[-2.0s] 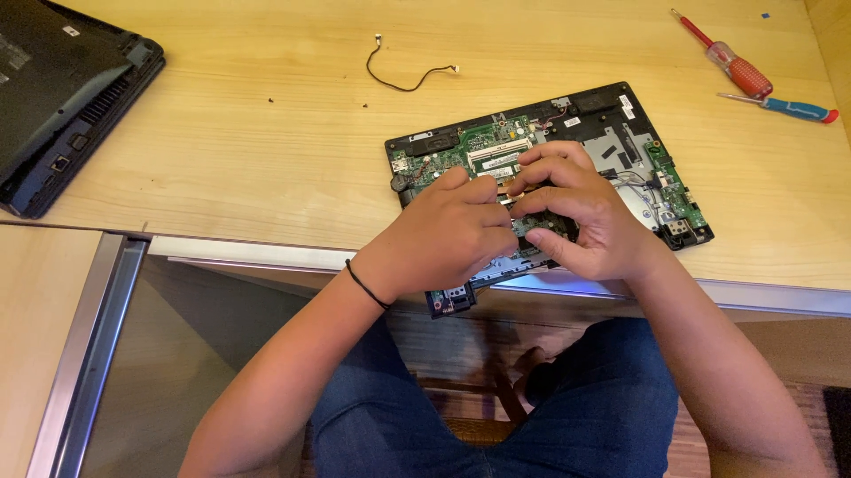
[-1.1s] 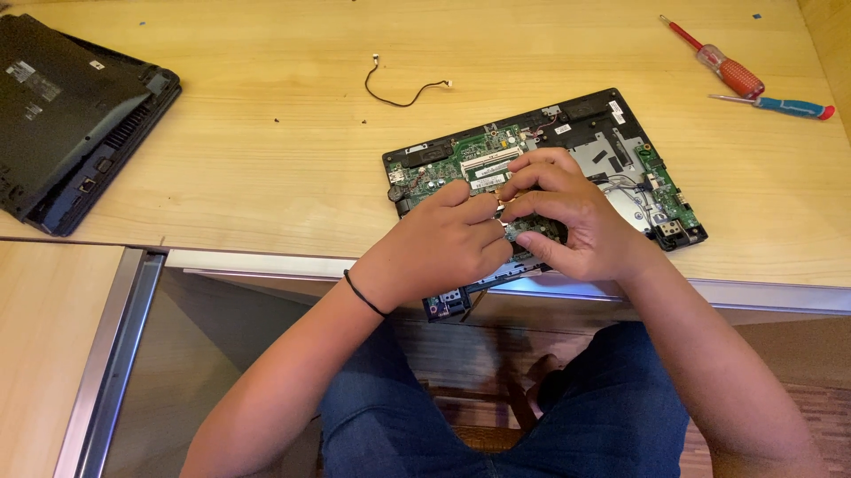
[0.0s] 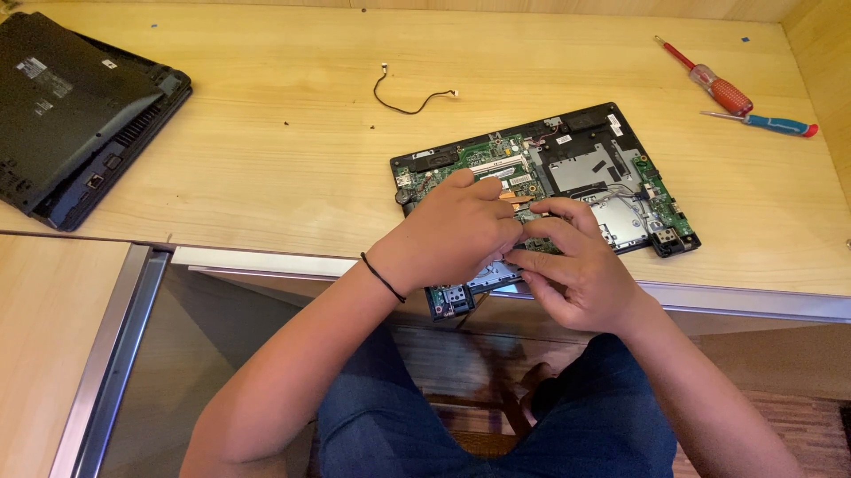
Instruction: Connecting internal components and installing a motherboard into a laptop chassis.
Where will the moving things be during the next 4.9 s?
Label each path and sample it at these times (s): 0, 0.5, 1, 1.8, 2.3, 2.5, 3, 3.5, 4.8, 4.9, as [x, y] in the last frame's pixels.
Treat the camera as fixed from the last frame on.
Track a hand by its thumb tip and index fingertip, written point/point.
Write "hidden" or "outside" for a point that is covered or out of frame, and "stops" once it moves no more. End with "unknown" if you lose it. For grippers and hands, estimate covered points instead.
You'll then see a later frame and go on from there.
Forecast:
left hand: [501, 253]/[502, 241] [493, 259]/[495, 246] [491, 251]/[490, 246] [433, 273]/[456, 254] [439, 281]/[441, 256] [446, 279]/[437, 253] [425, 284]/[437, 282] [425, 292]/[436, 285] [431, 281]/[431, 274] [423, 279]/[428, 269]
right hand: [523, 270]/[507, 260] [525, 275]/[500, 263] [524, 276]/[504, 263] [527, 267]/[506, 246] [467, 275]/[457, 270] [453, 274]/[453, 275] [452, 269]/[465, 270] [444, 276]/[458, 275] [444, 266]/[443, 271] [446, 265]/[443, 268]

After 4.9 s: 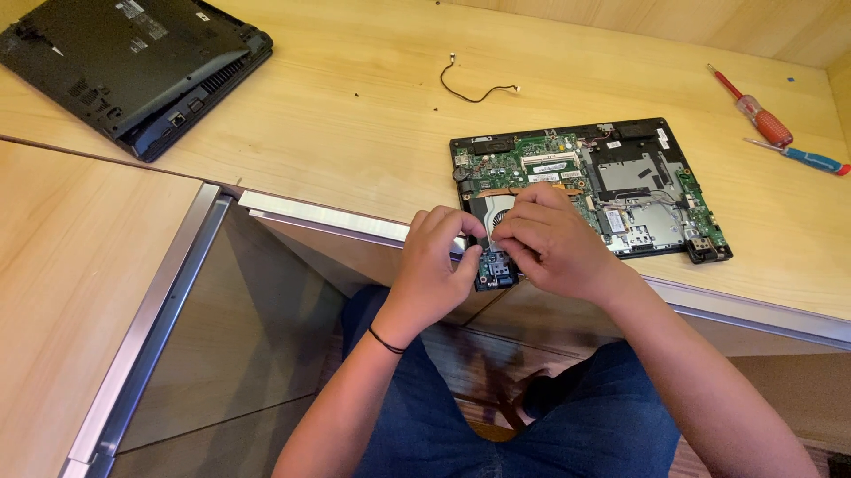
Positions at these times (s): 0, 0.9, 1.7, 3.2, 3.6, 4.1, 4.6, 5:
left hand: [476, 248]/[483, 238] [491, 255]/[487, 255] [469, 264]/[482, 264] [457, 271]/[484, 268] [456, 270]/[486, 269] [458, 270]/[490, 263] [463, 266]/[493, 262] [432, 265]/[462, 250]
right hand: [497, 239]/[496, 240] [499, 246]/[503, 247] [492, 243]/[506, 249] [484, 248]/[500, 252] [488, 248]/[501, 253] [488, 250]/[502, 253] [488, 243]/[497, 245] [626, 211]/[624, 207]

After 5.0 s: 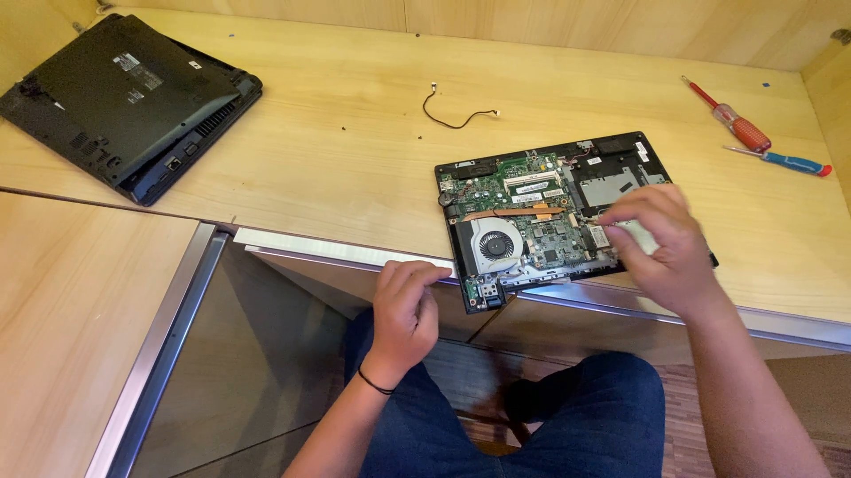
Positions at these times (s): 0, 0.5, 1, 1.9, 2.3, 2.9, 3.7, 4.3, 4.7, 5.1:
short black cable with white connectors: [455, 126] [472, 118] [490, 102] [519, 101] [525, 114] [833, 147] [745, 138] [750, 125] [755, 83] [658, 147]
black laptop bottom cover: [122, 98] [122, 98] [122, 98] [122, 98] [122, 98] [122, 98] [134, 101] [136, 116] [143, 120] [153, 124]
left hand: [420, 290]/[447, 274] [459, 123]/[463, 117] [476, 114]/[471, 113] [523, 129]/[520, 124] [529, 122]/[520, 94] [488, 106]/[495, 103] [179, 180]/[123, 152] [175, 216]/[115, 178] [180, 220]/[125, 183] [184, 228]/[125, 184]
right hand: [605, 227]/[603, 223] [712, 214]/[707, 207] [697, 217]/[697, 208] [524, 139]/[521, 79] [539, 121]/[526, 115] outside/[848, 141] [743, 151]/[750, 135] [764, 159]/[764, 156] [785, 133]/[794, 113] [693, 161]/[680, 149]

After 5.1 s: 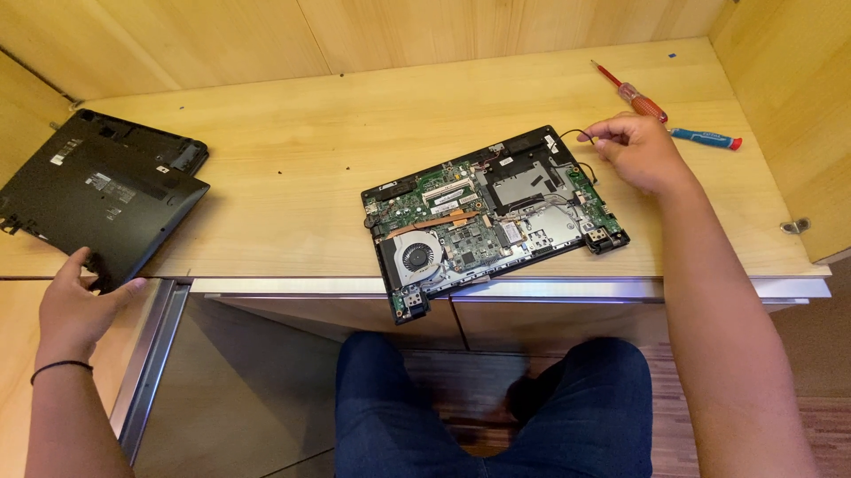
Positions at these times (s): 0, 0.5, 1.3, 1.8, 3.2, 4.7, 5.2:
short black cable with white connectors: [574, 131] [685, 40] [691, 78] stops
black laptop bottom cover: [101, 197] [122, 194] [291, 184] [493, 245] [472, 219] [480, 236] [513, 195]
left hand: [144, 283]/[89, 252] [148, 287]/[85, 243] [248, 324]/[219, 241] [363, 318]/[402, 245] [369, 217]/[367, 190] [320, 192]/[349, 184] [372, 211]/[381, 187]
right hand: [599, 141]/[585, 132] [705, 106]/[715, 81] [656, 111]/[634, 105] [593, 163]/[585, 139] [599, 209]/[593, 185] [528, 86]/[525, 31] [394, 70]/[348, 20]

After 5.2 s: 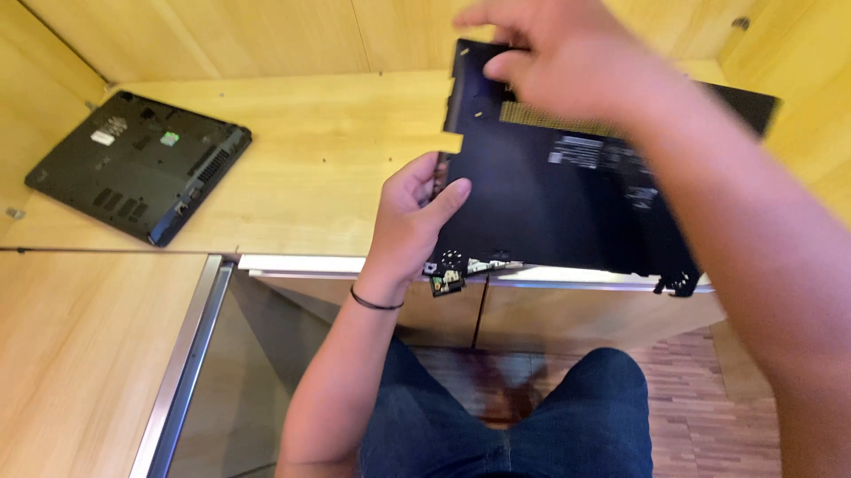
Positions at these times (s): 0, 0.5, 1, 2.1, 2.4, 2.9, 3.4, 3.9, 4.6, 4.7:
open laptop chassis with motherboard: [452, 276] [452, 276] [452, 276] [534, 279] [509, 278] [511, 307] [511, 375] [504, 396] [475, 425] [460, 424]
black laptop bottom cover: [592, 179] [493, 190] [510, 212] [515, 234] [514, 234] [513, 261] [509, 330] [514, 425] [517, 442] [510, 437]
left hand: [466, 188]/[468, 170] [410, 225]/[395, 205] [416, 224]/[404, 226] [425, 294]/[403, 259] [424, 292]/[406, 260] [420, 316]/[396, 275] [415, 341]/[421, 321] [412, 378]/[420, 375] [463, 421]/[458, 392] [469, 437]/[466, 411]
right hand: [495, 69]/[461, 25] [584, 156]/[597, 122] [603, 182]/[617, 150] [638, 278]/[636, 262] [647, 275]/[644, 277] [635, 312]/[630, 333] [630, 374]/[610, 362] [609, 380]/[596, 359] [453, 367]/[468, 371] [439, 362]/[461, 380]

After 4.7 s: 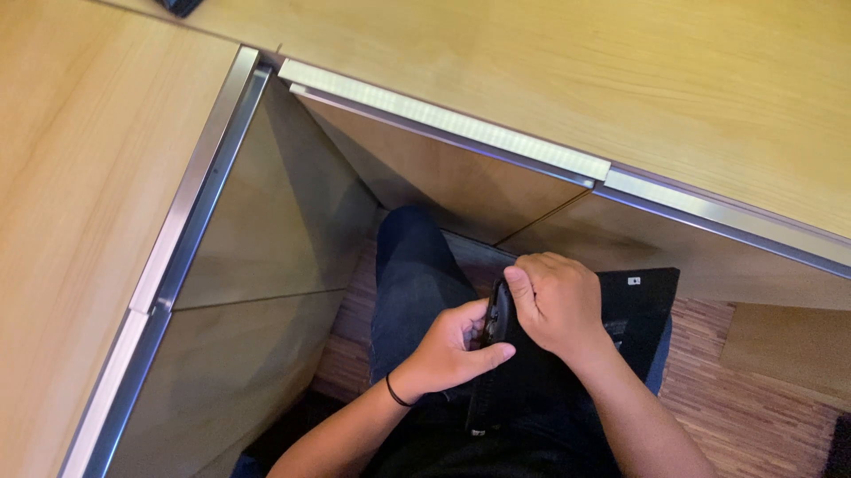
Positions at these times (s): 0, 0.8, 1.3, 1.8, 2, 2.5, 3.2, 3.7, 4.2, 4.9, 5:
open laptop chassis with motherboard: [552, 361] [542, 352] [537, 350] [539, 350] [540, 349] [544, 352] [546, 357] [548, 360] [549, 370] [565, 348] [576, 346]
left hand: [508, 347]/[510, 320] [484, 328]/[511, 305] [501, 342]/[516, 311] [507, 340]/[516, 313] [502, 342]/[520, 309] [506, 341]/[508, 308] [490, 340]/[501, 304] [503, 358]/[500, 326] [512, 354]/[494, 353] [527, 344]/[501, 347] [537, 351]/[507, 355]
right hand: [507, 266]/[520, 290] [513, 296]/[523, 291] [531, 327]/[532, 309] [525, 330]/[532, 303] [519, 338]/[528, 303] [529, 339]/[537, 307] [526, 334]/[532, 302] [513, 320]/[513, 286] [493, 323]/[509, 316] [635, 280]/[622, 302] [648, 291]/[630, 311]

